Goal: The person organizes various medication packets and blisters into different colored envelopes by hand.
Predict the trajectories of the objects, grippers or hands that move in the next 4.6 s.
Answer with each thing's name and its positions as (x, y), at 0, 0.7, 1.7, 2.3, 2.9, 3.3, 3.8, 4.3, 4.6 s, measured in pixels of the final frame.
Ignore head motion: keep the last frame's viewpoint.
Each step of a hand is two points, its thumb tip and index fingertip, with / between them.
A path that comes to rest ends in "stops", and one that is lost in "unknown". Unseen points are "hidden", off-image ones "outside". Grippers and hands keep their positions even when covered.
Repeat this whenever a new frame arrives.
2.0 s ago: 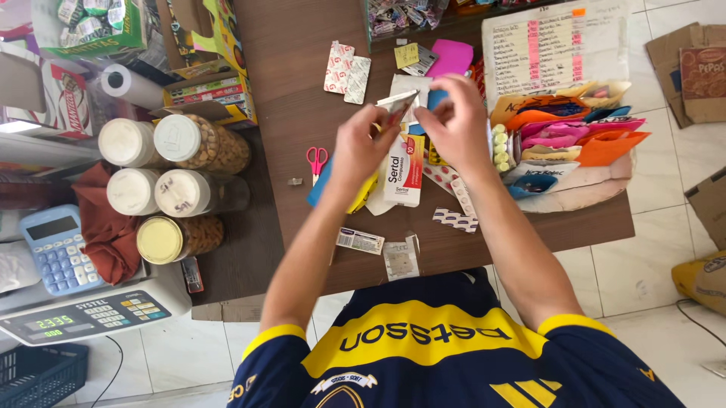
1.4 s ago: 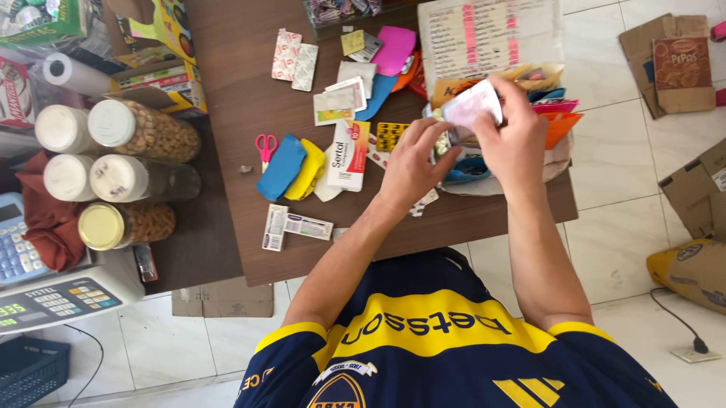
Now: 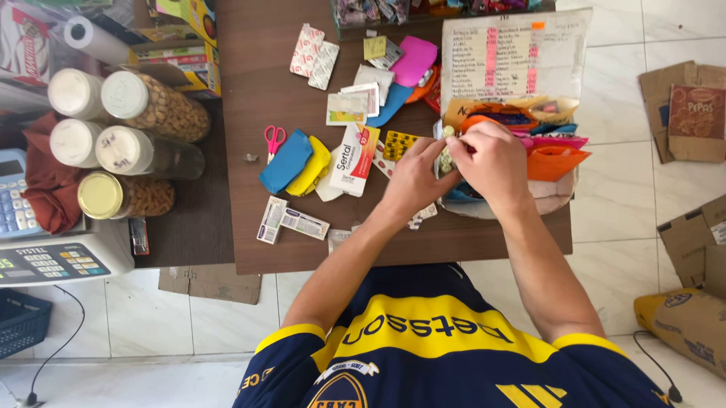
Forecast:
blister pack of white oval tablets with red-printed foil: (307, 51) (311, 53) (333, 132) (451, 184) (561, 183) (539, 187) (542, 190) (533, 186) (534, 188)
left hand: (462, 172)/(452, 143) (310, 84)/(312, 64) (304, 131)/(312, 118) (420, 196)/(420, 179) (547, 221)/(538, 189) (540, 221)/(526, 195) (546, 219)/(534, 190) (536, 219)/(527, 205) (533, 217)/(524, 208)
right hand: (447, 137)/(460, 144) (412, 138)/(421, 147) (349, 123)/(351, 109) (464, 190)/(486, 162) (575, 188)/(588, 173) (552, 185)/(555, 182) (544, 197)/(542, 188) (551, 177)/(552, 161) (553, 175)/(554, 161)

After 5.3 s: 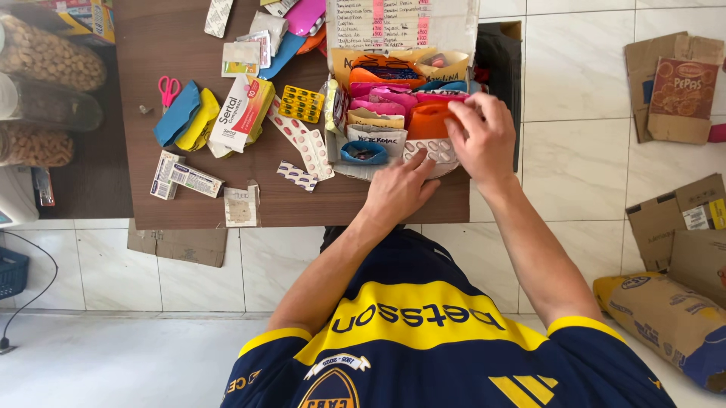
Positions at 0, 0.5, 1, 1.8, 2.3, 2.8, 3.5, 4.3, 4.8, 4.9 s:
yellow blister pack of dark capsules: (302, 104) (302, 104) (302, 104) (302, 104) (302, 104) (297, 103) (311, 176) (348, 196) (356, 198) (354, 195)
left hand: (435, 183)/(435, 165) (460, 193)/(450, 163) (463, 187)/(455, 158) (368, 198)/(365, 194) (245, 169)/(242, 164) (226, 176)/(225, 173) (281, 186)/(285, 162) (302, 173)/(299, 163) (320, 158)/(303, 141) (319, 158)/(298, 130)
right hand: (448, 116)/(451, 106) (442, 106)/(447, 96) (442, 114)/(446, 99) (374, 168)/(374, 165) (289, 131)/(277, 105) (298, 126)/(290, 84) (296, 194)/(295, 158) (343, 218)/(345, 186) (354, 214)/(357, 203) (355, 209)/(355, 200)

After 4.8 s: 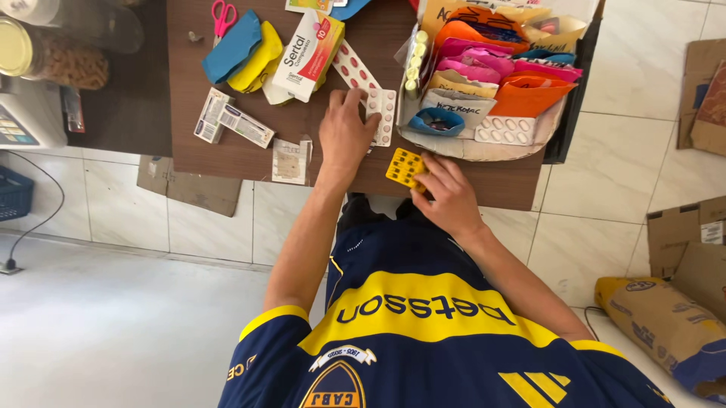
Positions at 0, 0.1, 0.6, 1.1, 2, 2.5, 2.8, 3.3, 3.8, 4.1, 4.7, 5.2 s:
blister pack of small round pale pink tablets: (382, 117) (382, 117) (379, 95) (379, 111) (513, 121) (507, 127) stops
left hand: (379, 120)/(365, 99) (378, 120)/(363, 85) (375, 108)/(376, 84) (365, 116)/(357, 89) (506, 171)/(503, 139) (507, 165)/(502, 136) (465, 168)/(466, 161) (403, 172)/(388, 150) (332, 93)/(324, 78) outside outside outside
right hand: (410, 185)/(415, 175) (413, 181)/(415, 171) (379, 172)/(385, 159) (386, 151)/(417, 129) (530, 140)/(540, 138) (510, 144)/(520, 141) (494, 174)/(495, 174) (422, 188)/(425, 166) (368, 147)/(372, 143) (318, 96)/(322, 96) outside outside

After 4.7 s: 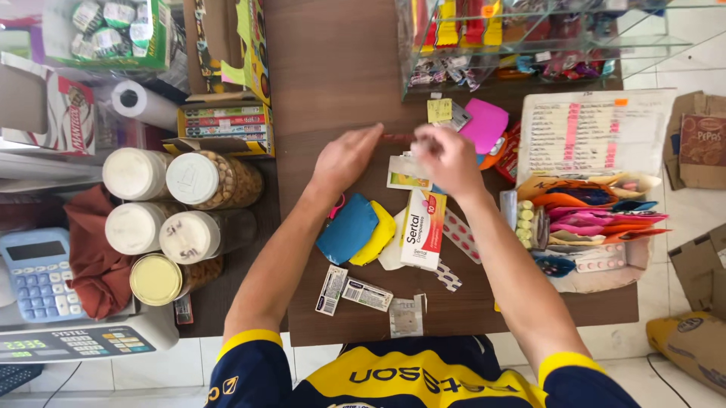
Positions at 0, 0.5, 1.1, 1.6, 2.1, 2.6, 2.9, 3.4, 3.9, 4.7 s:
short white blister pack of red oval pills: (397, 138) (375, 142) (437, 195) (619, 281) (624, 257) (614, 256) (616, 258) (613, 256) stops
magenta envelope: (483, 125) (483, 125) (483, 125) (483, 125) (483, 125) (483, 125) (483, 125) (483, 125) (486, 123) (494, 141)
left hand: (372, 146)/(380, 129) (348, 143)/(354, 129) (406, 193)/(407, 177) (596, 298)/(593, 277) (615, 279)/(595, 247) (607, 277)/(590, 255) (611, 280)/(596, 256) (556, 242)/(546, 249) (496, 151)/(476, 142) (488, 125)/(476, 132)
right hand: (412, 143)/(414, 133) (391, 137)/(389, 127) (453, 206)/(460, 179) (628, 286)/(630, 264) (634, 263)/(641, 248) (625, 277)/(625, 271) (628, 276)/(629, 270) (610, 275)/(615, 277) (560, 273)/(561, 276) (531, 206)/(528, 199)

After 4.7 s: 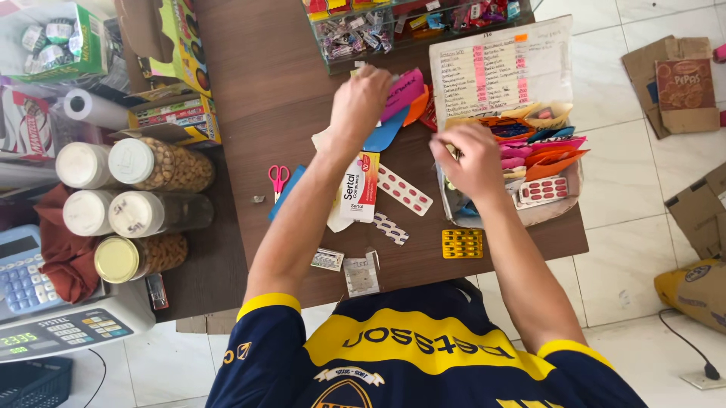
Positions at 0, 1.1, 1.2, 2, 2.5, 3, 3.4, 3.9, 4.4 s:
magenta envelope: (403, 93) (392, 104) (391, 104) (389, 108) (387, 106) (389, 100) (385, 102) (387, 96) (388, 94)
left hand: (392, 78)/(386, 88) (376, 91)/(376, 94) (374, 87)/(376, 88) (382, 93)/(381, 94) (360, 82)/(359, 88) (373, 83)/(377, 81) (375, 75)/(374, 78) stops
right hand: (433, 142)/(434, 139) (409, 93)/(411, 92) (409, 93)/(410, 91) (405, 95)/(409, 95) (407, 95)/(410, 93) (405, 91)/(412, 90) (406, 94)/(409, 73) (406, 89)/(410, 89) (398, 89)/(401, 81)

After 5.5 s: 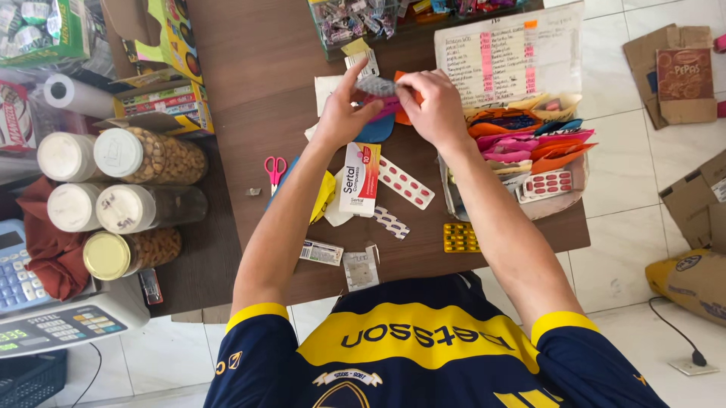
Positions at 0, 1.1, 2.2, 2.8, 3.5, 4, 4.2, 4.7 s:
magenta envelope: (383, 105) (518, 98) (498, 111) (497, 128) (486, 138) (483, 148) (509, 136) (509, 136)
silver patterned blister pack: (377, 86) (533, 87) hidden hidden hidden hidden hidden hidden
left hand: (381, 101)/(367, 58) (465, 152)/(469, 137) (515, 163)/(508, 152) (521, 174)/(507, 156) (514, 176)/(505, 154) (503, 178)/(498, 157) (454, 184)/(446, 176) (396, 187)/(390, 182)
right hand: (396, 90)/(398, 84) (541, 92)/(539, 81) (542, 113)/(547, 96) (524, 132)/(511, 108) (514, 138)/(509, 132) (502, 148)/(498, 142) (439, 161)/(431, 144) (416, 115)/(413, 109)

